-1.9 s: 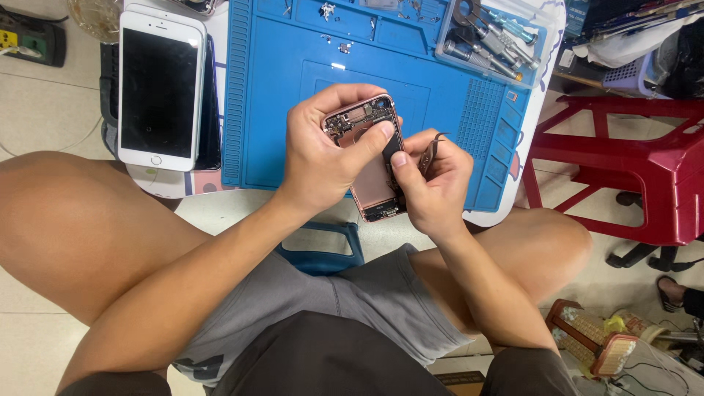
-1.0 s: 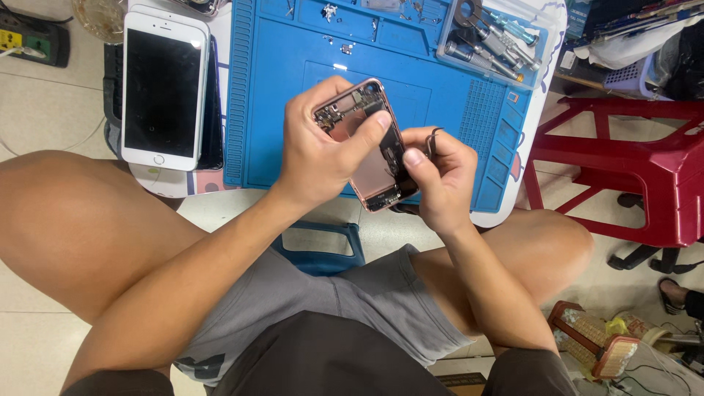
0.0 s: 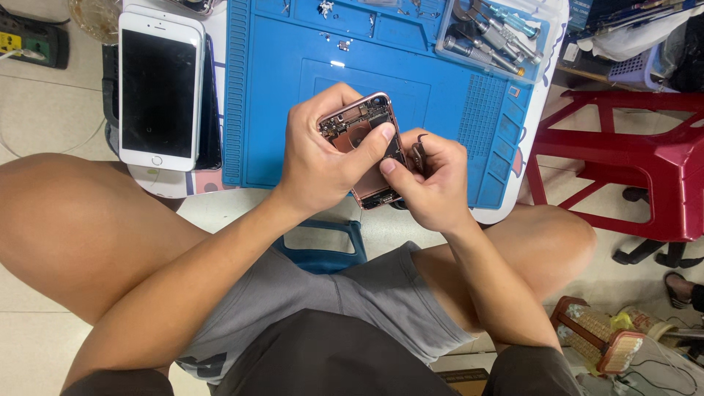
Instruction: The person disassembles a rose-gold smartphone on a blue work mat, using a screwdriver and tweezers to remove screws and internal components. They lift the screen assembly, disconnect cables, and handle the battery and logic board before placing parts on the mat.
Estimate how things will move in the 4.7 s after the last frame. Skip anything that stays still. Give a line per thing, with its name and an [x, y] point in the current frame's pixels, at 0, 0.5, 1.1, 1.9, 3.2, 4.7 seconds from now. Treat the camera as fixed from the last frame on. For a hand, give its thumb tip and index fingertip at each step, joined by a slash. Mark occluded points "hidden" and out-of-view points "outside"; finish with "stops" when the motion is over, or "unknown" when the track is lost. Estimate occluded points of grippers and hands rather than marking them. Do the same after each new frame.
rose-gold phone housing: [366, 151] [367, 149] [369, 153] [368, 145] [398, 135] [405, 148]
curved metal tweezers: [419, 156] [415, 159] [423, 158] [429, 156] [455, 120] [460, 118]
left hand: [387, 123]/[373, 130] [387, 119]/[372, 126] [391, 126]/[374, 133] [389, 119]/[382, 105] [386, 113]/[358, 110] [402, 139]/[386, 128]
right hand: [385, 159]/[406, 172] [386, 159]/[393, 162] [390, 161]/[405, 168] [408, 160]/[397, 147] [416, 134]/[424, 126] [412, 144]/[441, 134]

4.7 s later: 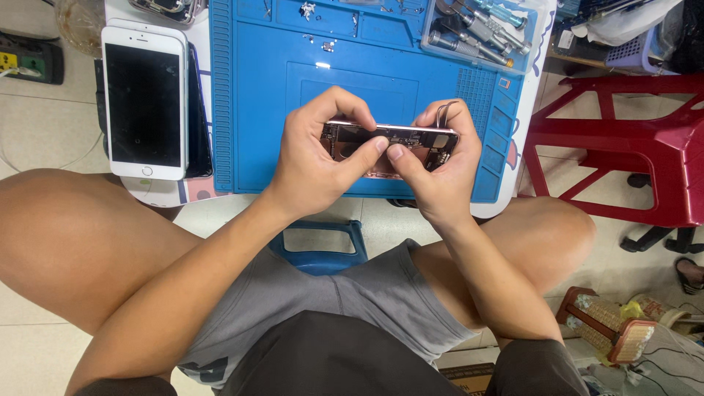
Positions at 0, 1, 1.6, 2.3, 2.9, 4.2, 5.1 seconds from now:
rose-gold phone housing: [389, 148] [392, 140] [397, 150] [381, 89] [381, 95] [378, 94] [368, 100]
curved metal tweezers: [442, 116] [455, 106] [461, 117] [426, 129] [398, 144] [388, 140] [464, 103]
left hand: [385, 139]/[368, 129] [381, 135]/[380, 108] [384, 144]/[366, 148] [356, 99]/[355, 85] [357, 106]/[357, 92] [353, 106]/[353, 93] [353, 105]/[362, 92]
right hand: [395, 144]/[426, 132] [398, 136]/[433, 122] [398, 144]/[432, 136] [392, 131]/[389, 140] [353, 148]/[358, 148] [366, 149]/[379, 168] [474, 96]/[453, 107]

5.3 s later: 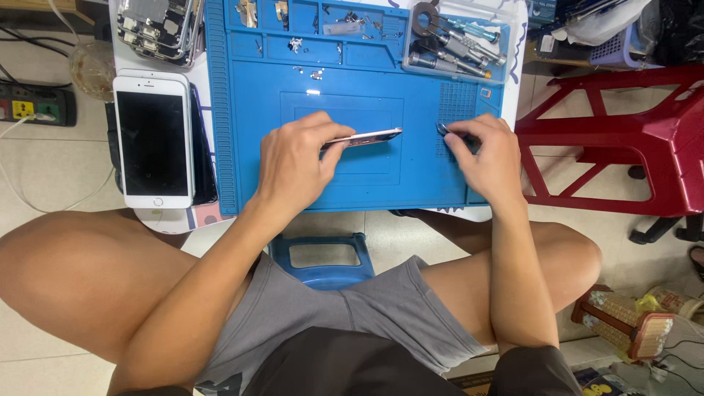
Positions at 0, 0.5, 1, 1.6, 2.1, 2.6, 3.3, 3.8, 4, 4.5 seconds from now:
rose-gold phone housing: [359, 139] [354, 147] [352, 147] [341, 145] [340, 144] [337, 144] [335, 142] [339, 139] [348, 136] [367, 153]
curved metal tweezers: [456, 134] [458, 161] stops
small SIM card tray: [485, 92] [448, 104] [408, 116] [348, 140] [347, 141] [346, 141] hidden hidden hidden hidden
left hand: [341, 140]/[353, 135] [342, 144]/[351, 145] [342, 146]/[352, 143] [339, 143]/[349, 141] [339, 141]/[350, 139] [340, 143]/[350, 140] [342, 140]/[350, 140] [341, 138]/[350, 137] [344, 137]/[352, 131] [357, 146]/[364, 123]
right hand: [451, 132]/[449, 128] [487, 88]/[491, 91] [406, 119]/[419, 120] [351, 137]/[346, 142] [350, 137]/[344, 146] [350, 136]/[346, 147] [346, 144]/[343, 140] [351, 144]/[345, 139] [367, 139]/[358, 124] [385, 146]/[383, 127]

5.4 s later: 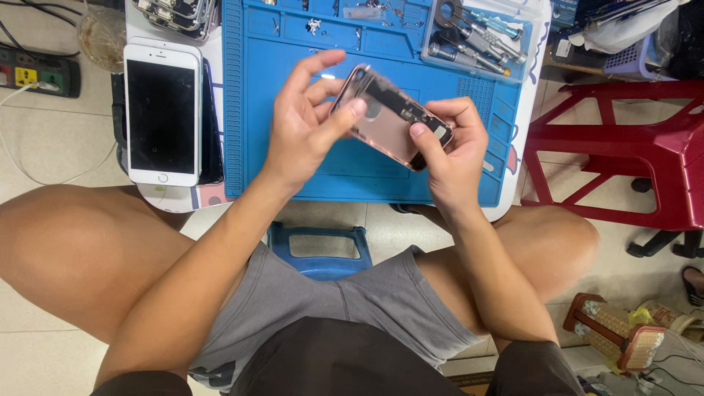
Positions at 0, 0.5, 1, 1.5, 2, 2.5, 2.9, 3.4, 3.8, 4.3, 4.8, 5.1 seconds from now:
rose-gold phone housing: [392, 118] [359, 115] [359, 116] [361, 120] [359, 120] [367, 131] [370, 136] [363, 134] [385, 137] [386, 132] [384, 132] [378, 133]
left hand: [359, 105]/[344, 59] [376, 127]/[364, 107] [382, 129]/[377, 117] [383, 131]/[381, 120] [383, 134]/[380, 120] [391, 138]/[387, 126] [394, 146]/[385, 139] [388, 140]/[378, 118] [379, 152]/[368, 97] [370, 153]/[374, 134] [370, 153]/[376, 121] [372, 148]/[366, 133]
right hand: [418, 124]/[428, 113] [386, 137]/[409, 122] [385, 141]/[405, 129] [385, 140]/[403, 123] [384, 141]/[403, 123] [388, 140]/[398, 128] [393, 145]/[408, 134] [388, 149]/[392, 132] [396, 145]/[399, 127] [390, 145]/[399, 120] [390, 144]/[392, 125] [388, 146]/[388, 128]

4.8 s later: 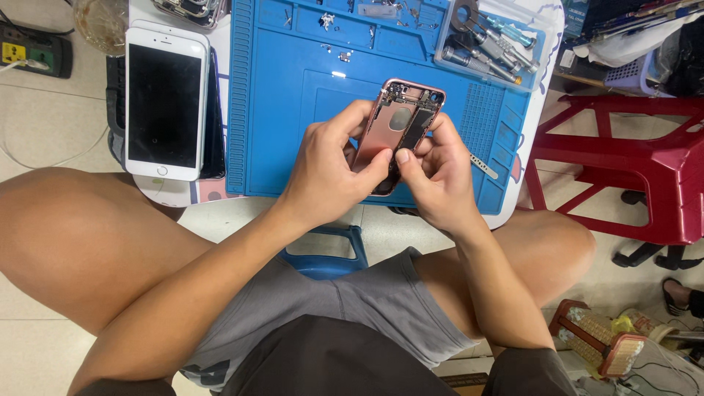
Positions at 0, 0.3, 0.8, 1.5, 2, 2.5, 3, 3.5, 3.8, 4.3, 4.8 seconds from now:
rose-gold phone housing: [398, 135] [392, 136] [399, 145] [391, 143] [395, 132] [390, 128] [388, 123] [389, 127] [391, 126] [397, 126] [414, 143]
left hand: [384, 157]/[393, 125] [385, 151]/[380, 136] [390, 161]/[388, 141] [403, 160]/[396, 122] [400, 144]/[382, 81] [396, 137]/[388, 78] [391, 131]/[397, 85] [391, 141]/[397, 96] [395, 142]/[393, 97] [403, 145]/[403, 92] [408, 167]/[406, 124]
right hand: [403, 148]/[405, 129] [400, 150]/[401, 131] [394, 157]/[403, 133] [400, 158]/[407, 130] [402, 180]/[428, 111] [404, 184]/[429, 116] [399, 180]/[427, 113] [394, 185]/[422, 117] [394, 186]/[426, 119] [401, 177]/[430, 120] [415, 167]/[419, 154]

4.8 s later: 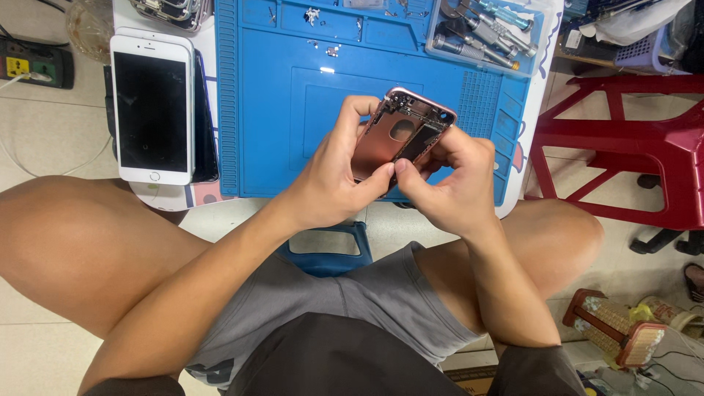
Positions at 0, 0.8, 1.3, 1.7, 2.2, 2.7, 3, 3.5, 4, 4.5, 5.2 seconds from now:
rose-gold phone housing: [401, 139] [359, 128] [358, 124] [358, 124] [354, 122] stops
curved metal tweezers: [496, 166] [466, 141] [477, 121] [395, 147] [371, 139] [357, 138] [352, 142] [356, 130] [354, 131] [353, 141] [353, 148]
left hand: [395, 164]/[390, 119] [345, 147]/[355, 119] [339, 142]/[353, 88] [346, 142]/[350, 138] [344, 144]/[344, 139] [344, 159]/[341, 142] [345, 158]/[341, 142] [346, 159]/[341, 143] [346, 159]/[338, 142] [347, 160]/[343, 139] [346, 157]/[344, 141]
right hand: [404, 163]/[408, 149] [461, 143]/[465, 138] [460, 123]/[472, 99] [380, 139]/[378, 140] [371, 135]/[366, 137] [364, 131]/[359, 137] [363, 135]/[358, 141] [362, 125]/[356, 129] [358, 127]/[355, 132] [360, 133]/[353, 138] [360, 137]/[350, 140]

